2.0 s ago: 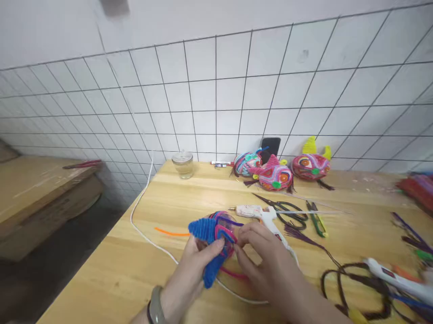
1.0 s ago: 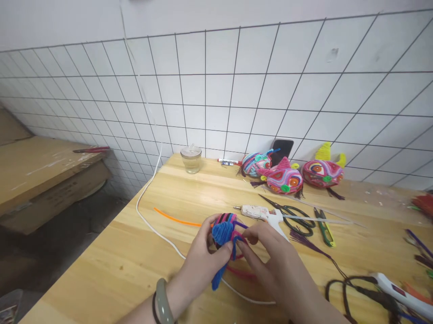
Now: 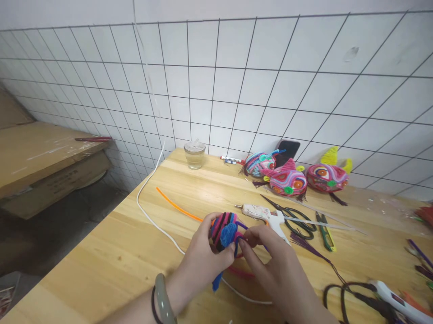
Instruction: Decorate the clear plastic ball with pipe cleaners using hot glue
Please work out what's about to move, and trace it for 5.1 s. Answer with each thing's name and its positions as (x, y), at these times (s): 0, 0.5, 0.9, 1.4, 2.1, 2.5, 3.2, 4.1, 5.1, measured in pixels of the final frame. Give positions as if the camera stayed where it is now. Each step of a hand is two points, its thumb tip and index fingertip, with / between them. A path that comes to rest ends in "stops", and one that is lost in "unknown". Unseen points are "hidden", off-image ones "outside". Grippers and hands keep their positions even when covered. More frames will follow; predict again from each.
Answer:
clear plastic ball decorated with pipe cleaners and blue fins: (226, 234) (225, 233) (224, 233) (225, 232) (225, 232) (223, 233) (221, 230) (220, 225) (205, 207)
left hand: (236, 242)/(230, 218) (233, 237)/(225, 218) (232, 237)/(224, 217) (234, 239)/(225, 218) (236, 240)/(225, 218) (230, 230)/(222, 214) (228, 224)/(226, 221) (217, 215)/(222, 215) (193, 199)/(199, 198)
right hand: (244, 241)/(243, 246) (242, 239)/(241, 240) (245, 238)/(238, 240) (242, 240)/(241, 246) (242, 238)/(240, 244) (242, 245)/(234, 244) (241, 246)/(232, 242) (253, 257)/(242, 238) (268, 223)/(276, 232)

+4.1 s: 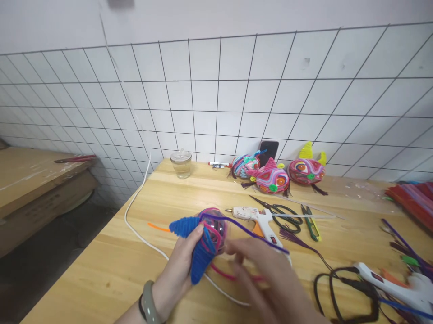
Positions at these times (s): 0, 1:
clear plastic ball decorated with pipe cleaners and blue fins: (209, 232) (193, 217)
left hand: (205, 223)/(211, 221) (181, 210)/(186, 208)
right hand: (237, 260)/(226, 243) (258, 222)/(266, 231)

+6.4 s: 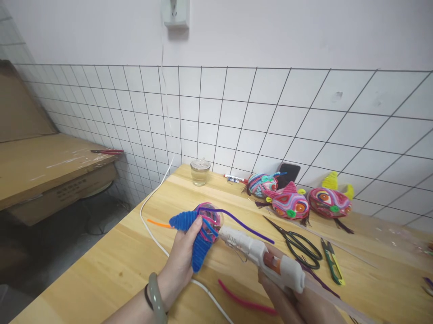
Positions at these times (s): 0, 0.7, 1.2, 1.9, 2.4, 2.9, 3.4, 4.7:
clear plastic ball decorated with pipe cleaners and blue fins: (206, 224) (205, 224) (203, 224) (213, 231) (225, 244) (226, 245) (227, 246) (228, 250)
white hot glue gun with orange trigger: (264, 257) (264, 257) (286, 235) (272, 237) (276, 237) stops
left hand: (200, 216)/(205, 211) (200, 215)/(206, 212) (198, 214)/(207, 213) (212, 225)/(210, 219) (225, 241)/(214, 219) (224, 242)/(211, 220) (223, 243)/(215, 224) (224, 240)/(229, 238)
right hand: (263, 264)/(247, 245) (262, 261)/(247, 256) (286, 258)/(287, 300) (273, 242)/(288, 262) (247, 274)/(243, 282) (251, 268)/(247, 283) (249, 267)/(246, 285) (246, 262)/(249, 281)

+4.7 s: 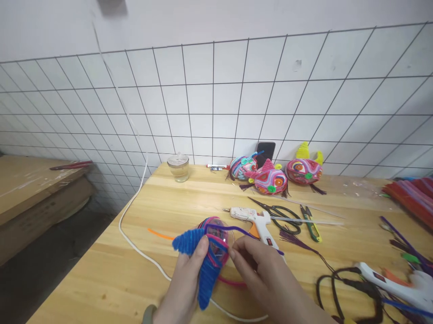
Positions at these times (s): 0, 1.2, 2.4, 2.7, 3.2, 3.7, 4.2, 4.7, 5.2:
clear plastic ball decorated with pipe cleaners and blue fins: (212, 242) (218, 237) (238, 245) (233, 262) (229, 272) (228, 272) (225, 267) (223, 266) (221, 266)
left hand: (206, 234)/(213, 229) (218, 245)/(218, 233) (208, 232)/(225, 241) (216, 241)/(224, 235) (228, 274)/(227, 243) (226, 269)/(229, 237) (224, 264)/(226, 237) (225, 265)/(228, 237) (209, 239)/(226, 235)
right hand: (230, 250)/(235, 267) (235, 234)/(242, 251) (251, 228)/(241, 221) (237, 250)/(227, 231) (232, 259)/(221, 242) (230, 262)/(222, 228) (234, 247)/(229, 253) (231, 256)/(221, 259) (231, 255)/(224, 259)

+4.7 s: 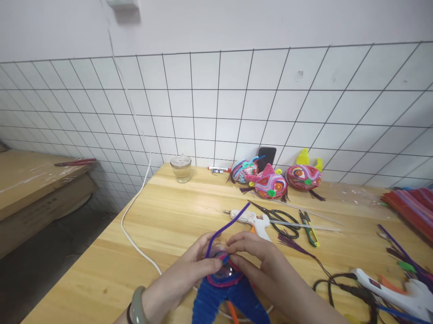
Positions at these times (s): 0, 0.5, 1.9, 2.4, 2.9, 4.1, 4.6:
clear plastic ball decorated with pipe cleaners and blue fins: (223, 265) (221, 265) (219, 264) (219, 263) (209, 247) (195, 229) (195, 229)
left hand: (225, 264)/(228, 238) (210, 238)/(226, 236) (220, 264)/(223, 237) (220, 259)/(224, 236) (208, 237)/(210, 224) (190, 218)/(198, 214) (191, 219)/(199, 215)
right hand: (230, 256)/(221, 258) (231, 255)/(223, 259) (226, 259)/(214, 253) (227, 257)/(215, 252) (258, 222)/(263, 232) (264, 224)/(263, 225) (262, 227)/(260, 228)

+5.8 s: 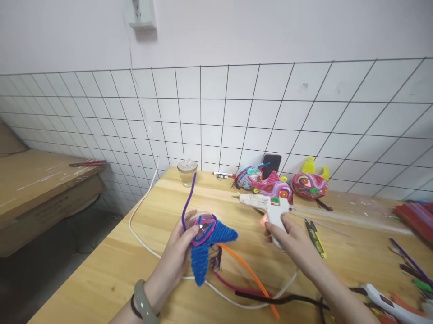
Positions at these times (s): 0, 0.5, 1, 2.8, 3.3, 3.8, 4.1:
white hot glue gun with orange trigger: (269, 204) (260, 225) (246, 236) (247, 234) (249, 232) stops
right hand: (265, 222)/(271, 228) (258, 245)/(266, 273) (242, 259)/(239, 243) (245, 259)/(242, 238) (248, 257)/(245, 243) (251, 254)/(247, 238) (250, 251)/(270, 279)

